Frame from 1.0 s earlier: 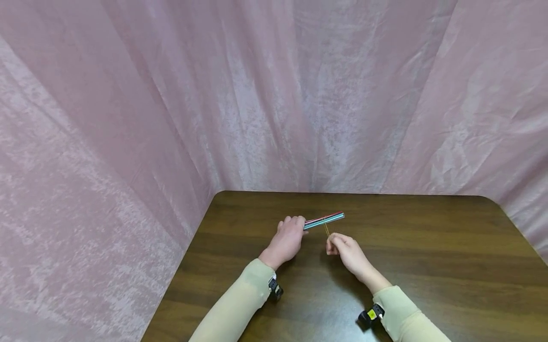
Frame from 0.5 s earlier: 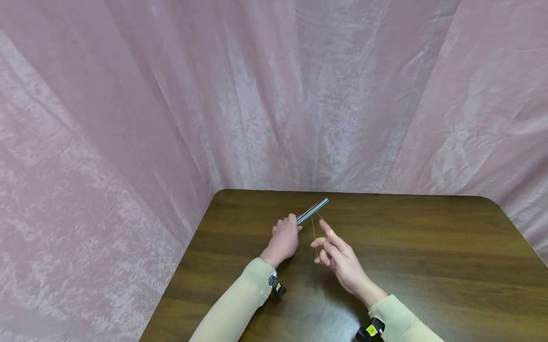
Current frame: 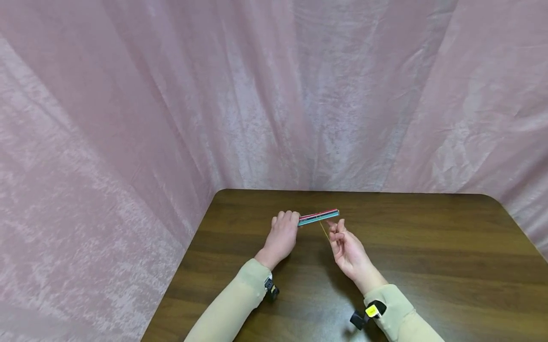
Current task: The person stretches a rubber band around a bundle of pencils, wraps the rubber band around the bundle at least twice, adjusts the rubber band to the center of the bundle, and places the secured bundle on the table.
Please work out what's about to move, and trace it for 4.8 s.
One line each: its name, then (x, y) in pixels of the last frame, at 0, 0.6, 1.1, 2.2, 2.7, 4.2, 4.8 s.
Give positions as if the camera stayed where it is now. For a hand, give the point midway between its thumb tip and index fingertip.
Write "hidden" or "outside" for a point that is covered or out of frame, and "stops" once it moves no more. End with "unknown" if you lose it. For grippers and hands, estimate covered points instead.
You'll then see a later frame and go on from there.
bundle of colored pencils: (310, 219) (309, 226) (307, 226) (316, 233) (319, 235) (325, 237) (325, 238)
left hand: (295, 223) (291, 226) (289, 226) (296, 226) (297, 227) (311, 235) (311, 236)
right hand: (332, 221) (330, 219) (331, 217) (328, 232) (327, 237) (330, 240) (330, 243)

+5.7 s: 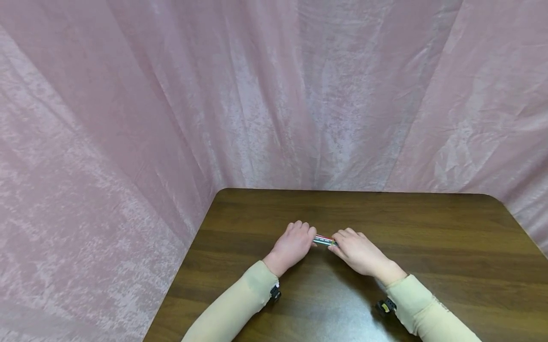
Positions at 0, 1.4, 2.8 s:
bundle of colored pencils: (324, 241) (325, 245) (336, 244)
left hand: (310, 239) (311, 244) (320, 243)
right hand: (329, 246) (322, 249) (345, 246)

